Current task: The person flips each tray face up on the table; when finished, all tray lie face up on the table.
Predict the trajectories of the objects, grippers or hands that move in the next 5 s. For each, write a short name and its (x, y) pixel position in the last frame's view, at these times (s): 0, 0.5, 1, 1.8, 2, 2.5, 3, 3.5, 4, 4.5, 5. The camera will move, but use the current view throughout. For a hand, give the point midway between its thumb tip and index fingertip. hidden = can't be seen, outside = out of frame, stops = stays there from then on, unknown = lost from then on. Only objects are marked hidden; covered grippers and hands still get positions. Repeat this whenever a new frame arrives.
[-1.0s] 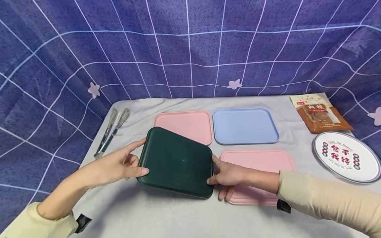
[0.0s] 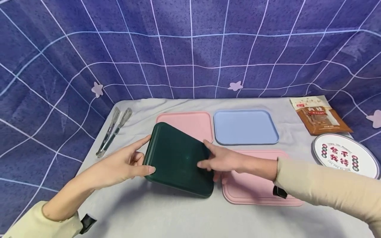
dark green tray: (179, 160) (182, 163) (184, 163) (186, 162) (188, 162) (197, 158) (227, 152) (217, 156) (203, 158) (194, 154) (186, 154)
left hand: (150, 150) (154, 152) (157, 155) (161, 154) (164, 154) (172, 173) (166, 174) (167, 164) (160, 163) (151, 159) (143, 158)
right hand: (196, 152) (162, 126) (159, 134) (163, 137) (166, 136) (180, 126) (223, 112) (237, 125) (229, 133) (223, 137) (217, 143)

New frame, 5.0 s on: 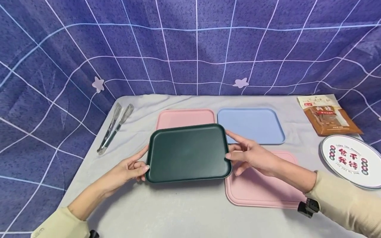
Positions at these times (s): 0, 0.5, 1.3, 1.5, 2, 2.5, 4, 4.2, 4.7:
dark green tray: (189, 154) (186, 164) (183, 170) stops
left hand: (145, 157) (144, 166) (142, 170) (142, 172) (144, 171) (144, 172) (158, 146) (181, 147) (221, 168)
right hand: (221, 143) (219, 157) (217, 169) (216, 169) (214, 169) (214, 170) (239, 155) (256, 159) (290, 170)

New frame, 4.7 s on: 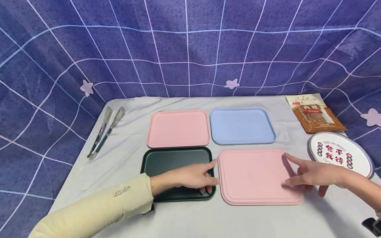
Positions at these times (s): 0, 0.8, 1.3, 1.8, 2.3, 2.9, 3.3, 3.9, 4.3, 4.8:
pink tray: (260, 177) (260, 177) (260, 176) (257, 169) (257, 166) (257, 163) (260, 160) stops
left hand: (214, 169) (218, 177) (218, 178) (217, 168) (221, 160) (226, 154) (232, 150) (234, 147) stops
right hand: (281, 167) (286, 169) (286, 170) (285, 170) (284, 169) (282, 168) (283, 168) (282, 168) (265, 143) (237, 129)

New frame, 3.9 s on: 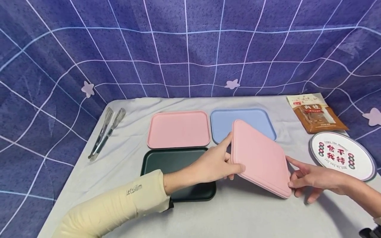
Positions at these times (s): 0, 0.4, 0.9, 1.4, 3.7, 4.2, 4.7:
pink tray: (261, 158) (261, 158) (262, 159) (264, 160) hidden (281, 156) (273, 156)
left hand: (234, 148) (235, 147) (237, 149) (238, 147) (230, 159) (222, 152) (218, 151)
right hand: (283, 169) (266, 143) (237, 130) (234, 129) unknown

